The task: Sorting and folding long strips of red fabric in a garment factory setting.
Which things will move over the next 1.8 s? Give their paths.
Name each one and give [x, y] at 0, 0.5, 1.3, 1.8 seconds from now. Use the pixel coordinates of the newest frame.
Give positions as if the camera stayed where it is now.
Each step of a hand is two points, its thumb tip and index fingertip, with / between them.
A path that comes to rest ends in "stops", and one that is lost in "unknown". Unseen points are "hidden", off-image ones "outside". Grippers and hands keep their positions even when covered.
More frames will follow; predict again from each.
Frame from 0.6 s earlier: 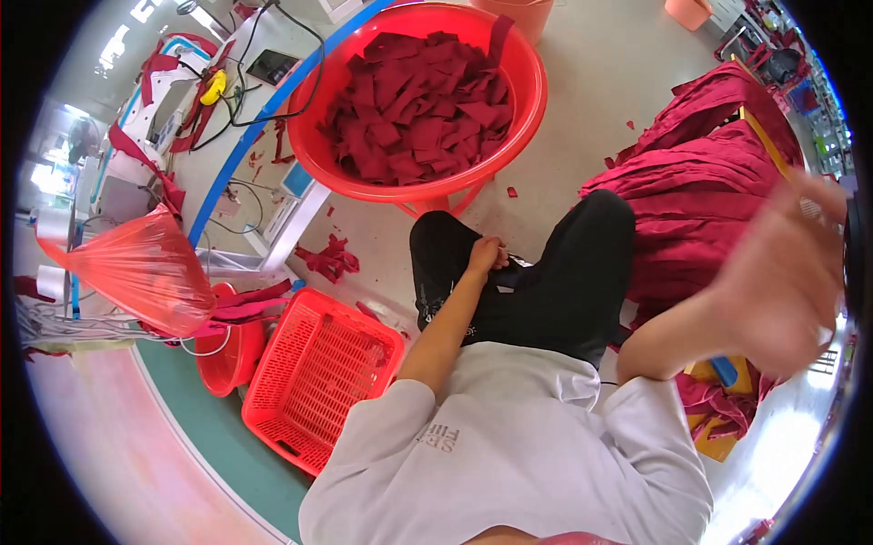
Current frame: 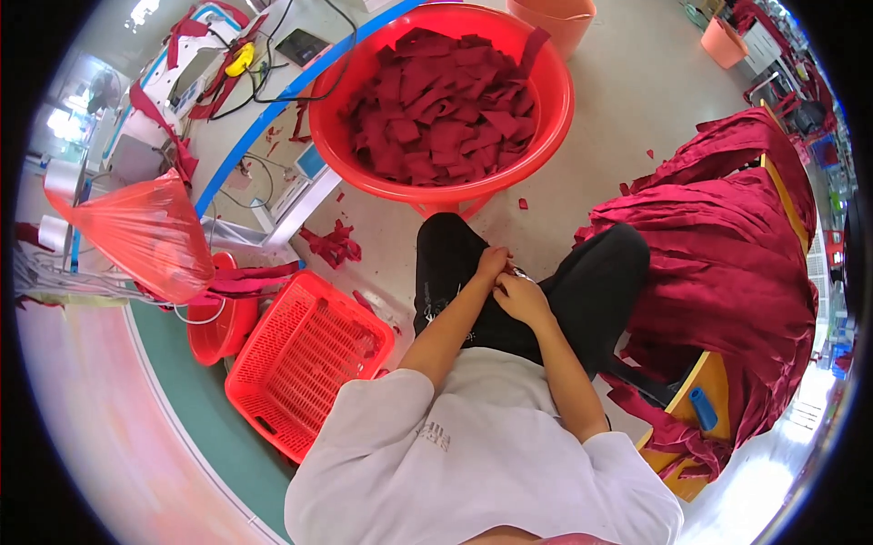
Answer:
left hand: [504, 249]/[509, 254] [510, 252]/[514, 258] [505, 249]/[510, 255] [526, 252]/[530, 248]

